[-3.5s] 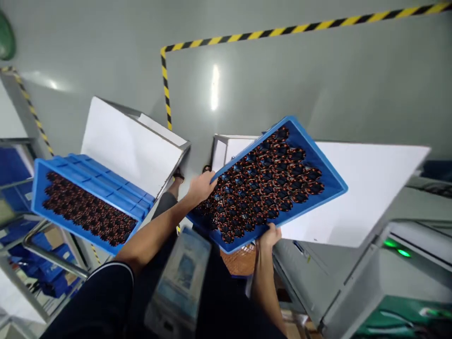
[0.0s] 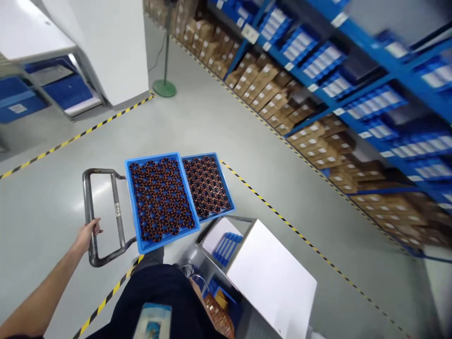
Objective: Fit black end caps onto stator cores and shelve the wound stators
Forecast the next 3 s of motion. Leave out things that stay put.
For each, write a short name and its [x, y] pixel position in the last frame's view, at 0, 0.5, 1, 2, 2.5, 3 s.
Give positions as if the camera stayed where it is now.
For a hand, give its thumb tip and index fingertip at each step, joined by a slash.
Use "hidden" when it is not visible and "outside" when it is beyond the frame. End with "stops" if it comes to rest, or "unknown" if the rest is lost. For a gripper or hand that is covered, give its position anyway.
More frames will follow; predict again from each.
blue tray of wound stators: [208, 186] [204, 204] [193, 199] [210, 172] [249, 158] [274, 144]
blue tray of wound stators: [161, 200] [153, 206] [147, 204] [170, 187] [208, 178] [238, 164]
platform cart with metal handle: [141, 209] [133, 214] [122, 215] [141, 196] [181, 188] [214, 173]
left hand: [101, 216]/[94, 227] [98, 217]/[100, 221] [78, 232]/[77, 220] [107, 190]/[114, 186] [152, 185]/[156, 181] [191, 171]/[193, 169]

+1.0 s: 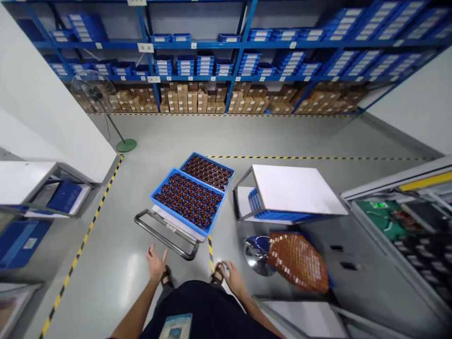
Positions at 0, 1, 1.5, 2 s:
blue tray of wound stators: [208, 172] [204, 154] [215, 135] [221, 121]
blue tray of wound stators: [188, 201] [191, 182] [206, 163] [214, 145]
platform cart with metal handle: [179, 218] [180, 201] [197, 180] [207, 159]
left hand: [164, 247]/[158, 241] [158, 217]/[159, 213] [180, 193]/[180, 190] [194, 170]/[193, 168]
right hand: [215, 264]/[217, 257] [176, 232]/[180, 229] [198, 205]/[201, 204] [210, 177]/[213, 178]

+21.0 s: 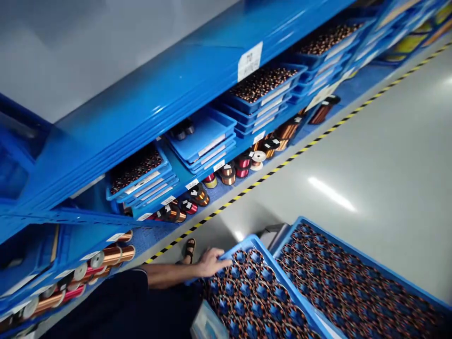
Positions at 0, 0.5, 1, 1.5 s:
blue tray of wound stators: [254, 301] [168, 243] [99, 192] [57, 171]
left hand: [235, 261]/[220, 264] [79, 147]/[96, 159] [51, 118]/[48, 124] outside

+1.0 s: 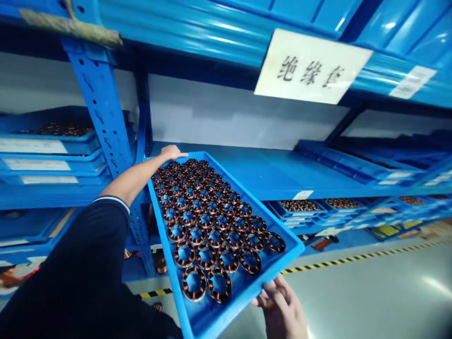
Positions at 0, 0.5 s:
blue tray of wound stators: [208, 221] [190, 191]
left hand: [190, 154]/[183, 154] [171, 244]/[169, 236]
right hand: [263, 281]/[261, 280] [206, 228]/[215, 235]

